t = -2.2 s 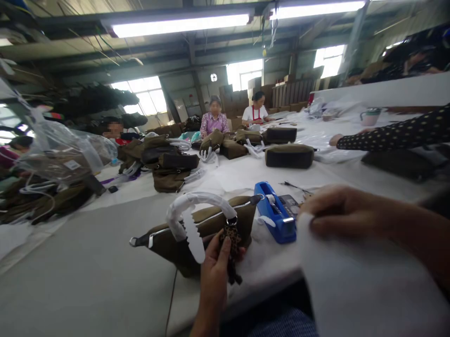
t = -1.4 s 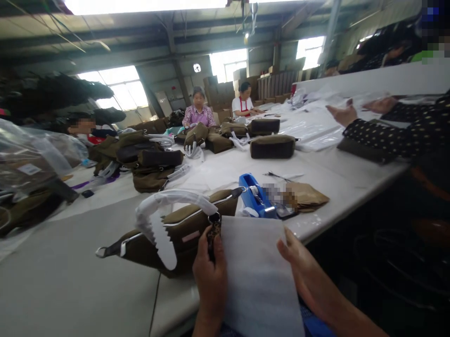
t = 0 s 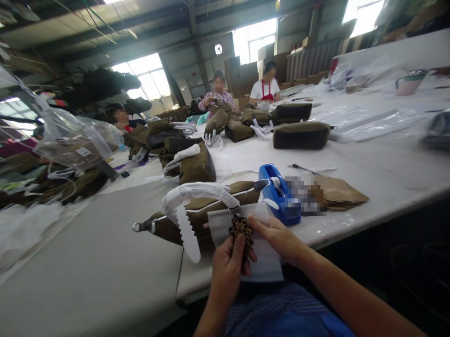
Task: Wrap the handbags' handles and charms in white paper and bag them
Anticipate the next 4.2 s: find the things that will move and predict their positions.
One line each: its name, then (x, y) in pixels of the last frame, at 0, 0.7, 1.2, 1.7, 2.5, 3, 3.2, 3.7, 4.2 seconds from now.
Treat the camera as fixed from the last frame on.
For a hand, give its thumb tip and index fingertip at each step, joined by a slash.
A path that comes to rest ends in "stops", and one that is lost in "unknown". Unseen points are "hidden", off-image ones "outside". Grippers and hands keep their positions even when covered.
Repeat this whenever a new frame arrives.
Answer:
white wrapping paper sheet: (246, 243) (240, 243) (245, 249) (250, 258) (239, 252) (232, 233) (233, 234) (234, 270) (236, 256)
left hand: (243, 234)/(251, 248) (209, 246)/(206, 241) (238, 238)/(232, 228) (236, 238)/(229, 226) (235, 240)/(230, 221) (232, 240)/(219, 217) (234, 238)/(220, 217) (229, 239)/(229, 228) (237, 238)/(234, 233)
right hand: (247, 217)/(248, 234) (239, 229)/(233, 227) (239, 228)/(240, 235) (263, 250)/(255, 247) (242, 235)/(243, 235) (233, 229)/(245, 241) (234, 231)/(246, 246) (233, 227)/(246, 242) (287, 193)/(288, 194)

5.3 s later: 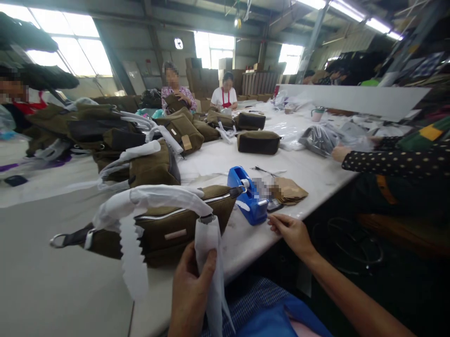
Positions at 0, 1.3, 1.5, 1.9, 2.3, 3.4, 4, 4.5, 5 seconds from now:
white wrapping paper sheet: (211, 270) (215, 285) (215, 283) (221, 284) (220, 275) (218, 269) (216, 267) (215, 266) (218, 270)
left hand: (215, 248)/(207, 241) (217, 260)/(218, 252) (219, 258)/(217, 251) (223, 254)/(216, 241) (221, 244)/(215, 241) (228, 279)/(216, 266) (225, 274)/(216, 266) (225, 277)/(216, 267) (232, 289)/(220, 269)
right hand: (268, 216)/(267, 217) (216, 232)/(228, 253) (222, 238)/(230, 253) (224, 242)/(209, 249) (229, 294)/(226, 284) (261, 188)/(257, 195) (269, 205)/(266, 206) (264, 233)/(263, 234) (218, 277)/(229, 281)

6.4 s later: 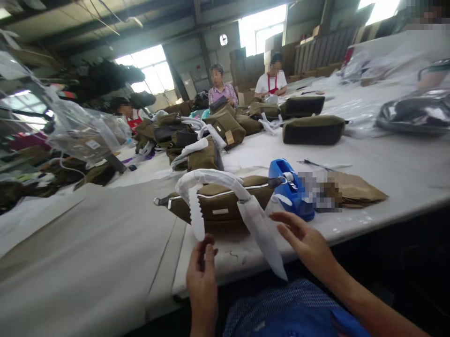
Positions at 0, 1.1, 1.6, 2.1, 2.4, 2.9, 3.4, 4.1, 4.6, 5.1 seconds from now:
brown cardboard hang tag: hidden (345, 180) (360, 177) (374, 170) (434, 176) outside (408, 207) (333, 221) (281, 249) (226, 216)
right hand: (276, 227)/(271, 215) (340, 190)/(344, 178) (361, 184)/(351, 180) (390, 173)/(382, 173) outside/(448, 182) outside outside/(438, 210) (363, 223)/(355, 215) (276, 242)/(275, 247) (217, 200)/(219, 204)

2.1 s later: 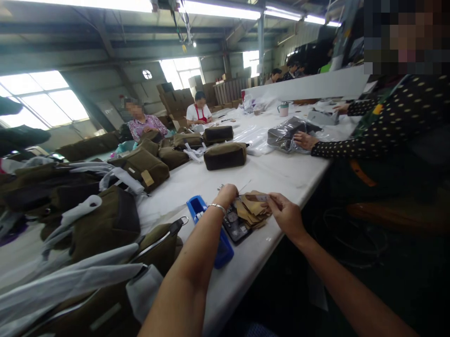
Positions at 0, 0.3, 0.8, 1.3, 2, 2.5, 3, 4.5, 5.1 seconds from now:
olive handbag with leopard flower charm: (105, 300) (105, 300) (105, 300) (105, 300) (105, 300) (105, 300) (100, 333) outside outside
brown cardboard hang tag: (259, 198) (283, 201) (283, 201) (263, 258) (217, 302) outside outside outside outside
left hand: (242, 196)/(239, 193) (241, 196)/(238, 193) (259, 181)/(268, 191) outside outside outside outside outside outside
right hand: (268, 198)/(266, 196) (296, 206)/(293, 202) (307, 206)/(303, 201) (286, 256)/(284, 247) (240, 294)/(238, 275) outside outside outside outside

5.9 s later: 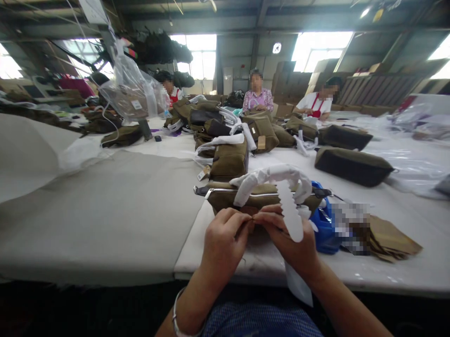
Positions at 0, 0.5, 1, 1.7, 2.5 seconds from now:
olive handbag with leopard flower charm: (259, 206) (259, 206) (258, 207) (261, 218) (244, 203)
brown cardboard hang tag: (256, 230) (241, 225) (241, 225) hidden hidden
left hand: (248, 222)/(252, 221) (224, 212)/(224, 201) (223, 212)/(203, 192) (259, 198)/(262, 183) (245, 194)/(250, 185)
right hand: (263, 217)/(255, 219) (272, 220)/(266, 207) (315, 209)/(332, 196) (293, 198)/(292, 183) (260, 198)/(260, 185)

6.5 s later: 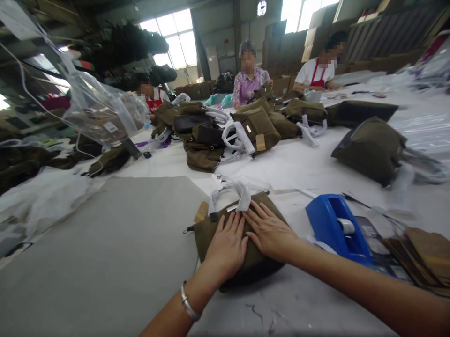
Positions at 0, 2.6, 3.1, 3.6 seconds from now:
olive handbag with white-wrapped handles: (239, 241) (309, 135) stops
olive handbag with white-wrapped handles and brown tag: (257, 130) (251, 131) (254, 132) (298, 128)
right hand: (247, 234)/(240, 213) (264, 125)/(265, 128) (264, 129)/(261, 135) (329, 103)/(319, 109)

